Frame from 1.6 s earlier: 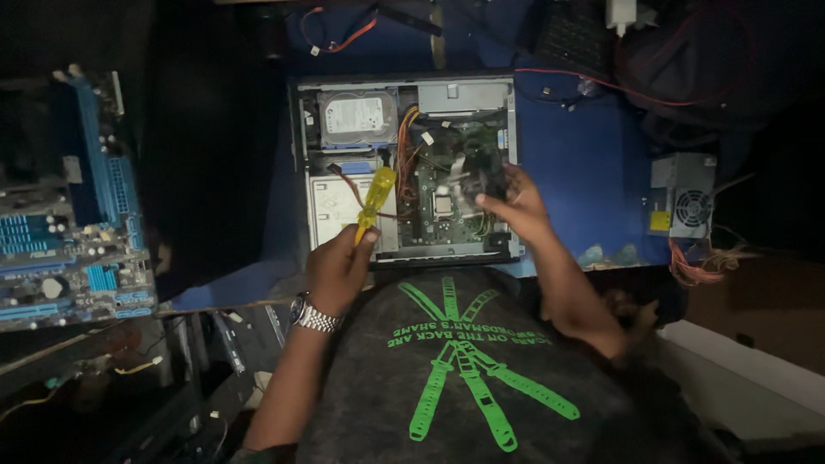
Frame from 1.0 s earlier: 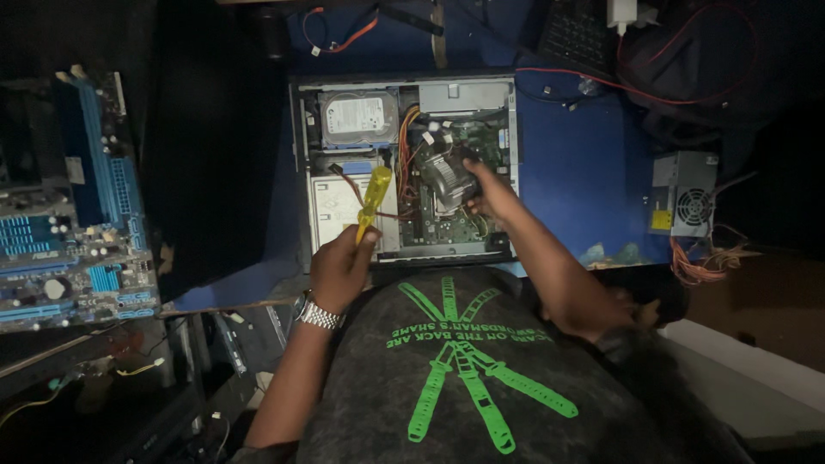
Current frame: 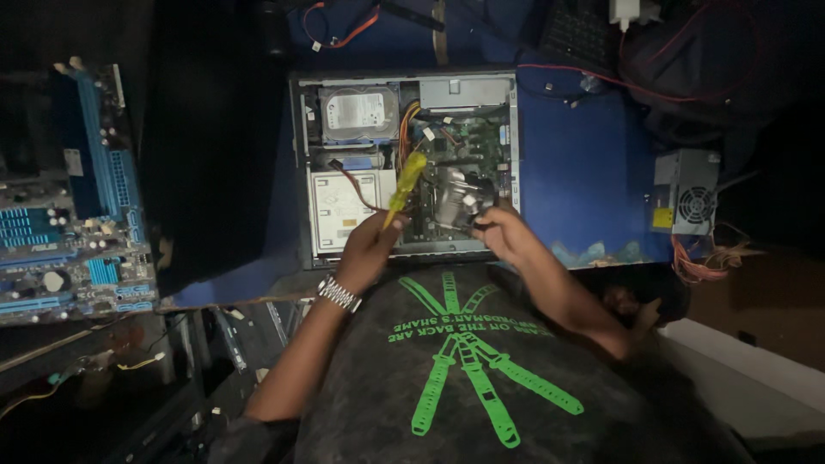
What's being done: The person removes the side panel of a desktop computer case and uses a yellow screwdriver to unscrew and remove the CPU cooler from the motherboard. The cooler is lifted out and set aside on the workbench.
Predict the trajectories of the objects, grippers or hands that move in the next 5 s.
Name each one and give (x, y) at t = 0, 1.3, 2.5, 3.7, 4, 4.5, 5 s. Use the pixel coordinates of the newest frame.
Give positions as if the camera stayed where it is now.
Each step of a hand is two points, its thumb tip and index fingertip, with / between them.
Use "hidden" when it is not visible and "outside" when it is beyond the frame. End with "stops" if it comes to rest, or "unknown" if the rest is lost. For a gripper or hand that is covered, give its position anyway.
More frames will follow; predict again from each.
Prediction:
yellow screwdriver: (396, 206) (438, 186) (457, 183) (409, 185) (376, 210) (347, 226) (354, 234)
CPU cooler with black fan: (464, 204) (484, 202) (492, 192) (600, 179) (618, 166) (632, 149) (634, 148)
left hand: (399, 222)/(403, 220) (448, 209)/(438, 206) (477, 212)/(466, 193) (413, 206)/(408, 192) (380, 233)/(375, 222) (355, 249)/(350, 240) (361, 251)/(355, 249)
right hand: (476, 214)/(463, 193) (491, 209)/(496, 189) (509, 187)/(491, 189) (572, 191)/(600, 180) (596, 169)/(631, 147) (617, 160)/(638, 139) (496, 218)/(497, 198)

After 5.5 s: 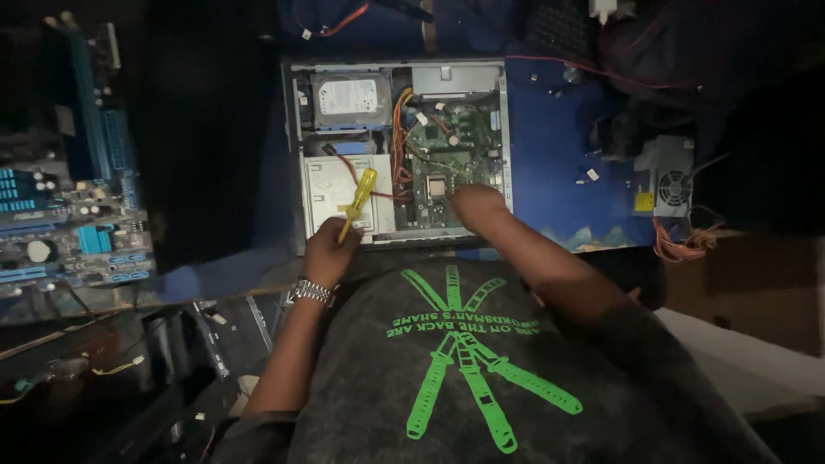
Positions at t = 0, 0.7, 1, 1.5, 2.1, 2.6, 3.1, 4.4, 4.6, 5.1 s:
yellow screwdriver: (352, 215) (354, 214) (354, 214) (354, 215) (353, 215) (350, 213) (342, 209) (379, 220) stops
yellow and black power cable with white connector: (445, 168) (446, 164) (446, 165) (447, 165) (441, 149) (377, 128) (384, 149) (418, 166) stops
left hand: (358, 231)/(350, 231) (359, 227)/(352, 226) (358, 227)/(351, 226) (357, 229)/(352, 228) (358, 227)/(353, 224) (356, 225)/(353, 225) (351, 217)/(352, 223) (397, 224)/(379, 219) stops
right hand: (465, 208)/(463, 207) (478, 223)/(477, 213) (478, 221)/(478, 215) (477, 222)/(478, 215) (461, 181)/(466, 161) (370, 129)/(370, 121) (374, 177)/(368, 155) outside outside/(520, 436) (480, 238)/(516, 193)

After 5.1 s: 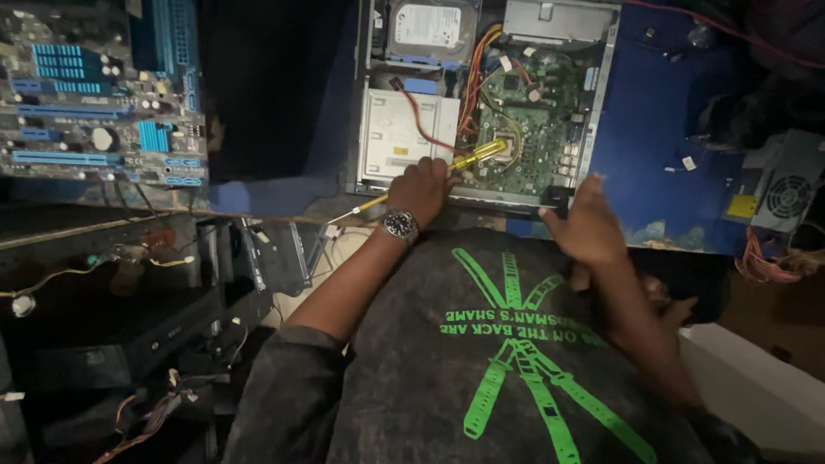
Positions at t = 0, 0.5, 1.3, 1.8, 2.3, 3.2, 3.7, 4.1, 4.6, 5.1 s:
yellow screwdriver: (436, 173) (441, 174) (424, 166) (430, 158) (581, 187) (604, 224) (571, 212) (573, 211) stops
left hand: (456, 182)/(438, 169) (460, 182)/(441, 174) (434, 166)/(424, 167) (433, 165)/(433, 153) (549, 193)/(563, 174) (570, 222)/(584, 209) (545, 212)/(551, 204) (547, 214)/(561, 200) stops
right hand: (540, 211)/(594, 169) (545, 214)/(601, 174) (531, 207)/(574, 167) (535, 181)/(560, 133) (572, 196)/(580, 144) (590, 235)/(611, 185) (563, 220)/(576, 178) stops

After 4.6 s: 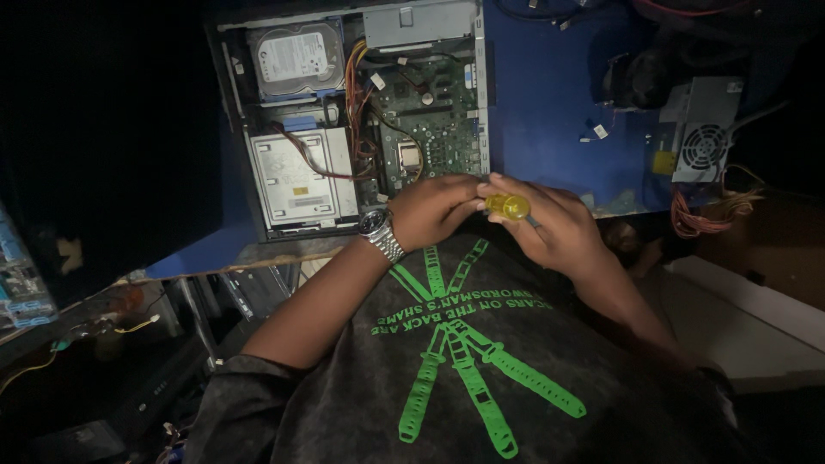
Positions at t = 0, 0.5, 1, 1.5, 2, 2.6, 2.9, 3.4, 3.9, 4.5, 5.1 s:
yellow screwdriver: (503, 205) (504, 204) (510, 212) (495, 205) (483, 205) (469, 206) (461, 206) (426, 221) (449, 214) (475, 206) (475, 218)
left hand: (482, 208)/(489, 195) (483, 207)/(490, 194) (485, 210)/(487, 198) (481, 201)/(478, 184) (488, 200)/(485, 190) (472, 187)/(474, 178) (451, 201)/(463, 182) (427, 216)/(429, 203) (435, 210)/(448, 192) (458, 200)/(468, 185) (467, 206)/(475, 187)
right hand: (492, 217)/(495, 173) (493, 216)/(494, 175) (499, 225)/(498, 194) (491, 224)/(481, 199) (515, 205)/(497, 219) (484, 196)/(515, 208) (448, 240)/(460, 207) (435, 243)/(436, 231) (440, 218)/(449, 225) (458, 212)/(468, 211) (461, 232)/(473, 220)

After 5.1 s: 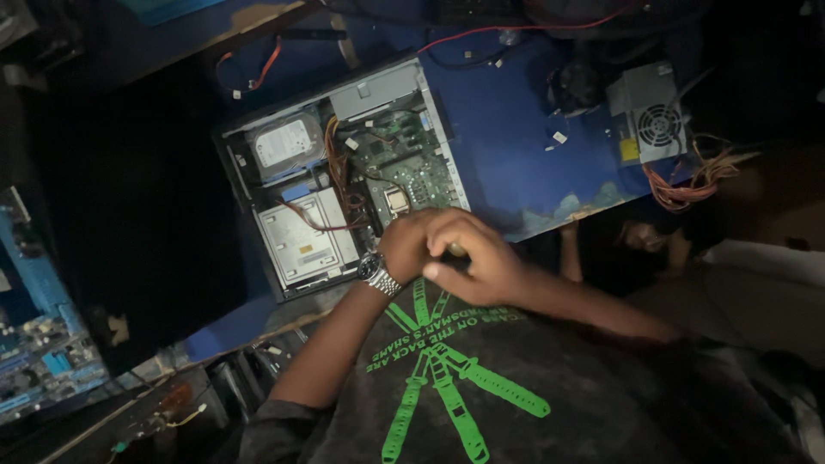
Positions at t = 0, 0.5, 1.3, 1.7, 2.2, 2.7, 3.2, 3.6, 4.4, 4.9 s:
yellow screwdriver: (452, 247) (452, 242) (451, 234) (416, 244) (383, 283) (373, 292) (342, 281) (340, 286) (328, 275) (339, 260)
small silver screw: hidden hidden hidden hidden (463, 231) (476, 232) (579, 173) (581, 173) (574, 172) (574, 172)
left hand: (449, 241)/(451, 222) (447, 249)/(451, 237) (447, 237)/(459, 224) (439, 245)/(443, 229) (425, 272)/(418, 260) (425, 276)/(422, 266) (391, 275)/(383, 267) (393, 273)/(383, 267) (358, 267)/(352, 259) (365, 269)/(356, 258)
right hand: (434, 260)/(442, 247) (443, 243)/(460, 245) (495, 198)/(461, 197) (494, 183)/(488, 187) (475, 216)/(466, 231) (481, 227)/(475, 228) (576, 161)/(579, 162) (577, 157)/(584, 161) (392, 238)/(377, 214) (337, 276)/(312, 258)

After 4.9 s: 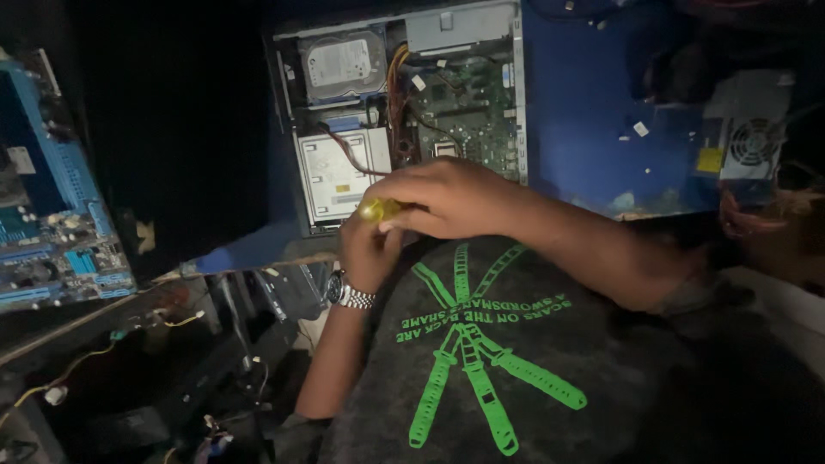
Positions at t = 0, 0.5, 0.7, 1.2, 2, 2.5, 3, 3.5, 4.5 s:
yellow screwdriver: (382, 209) (393, 204) (395, 203) (397, 202) (404, 206) (406, 215) (409, 224) hidden hidden
left hand: (399, 221)/(393, 208) (408, 213)/(404, 197) (411, 212)/(407, 197) (410, 210)/(405, 195) (418, 205)/(409, 196) (428, 222)/(429, 199) (420, 214)/(417, 198) (425, 211)/(422, 200) (425, 217)/(424, 207)
right hand: (385, 228)/(363, 203) (400, 217)/(382, 198) (404, 216)/(384, 197) (404, 217)/(385, 196) (404, 230)/(387, 206) (414, 218)/(421, 224) (386, 261)/(400, 239) (388, 246)/(401, 233) (383, 233)/(403, 233)

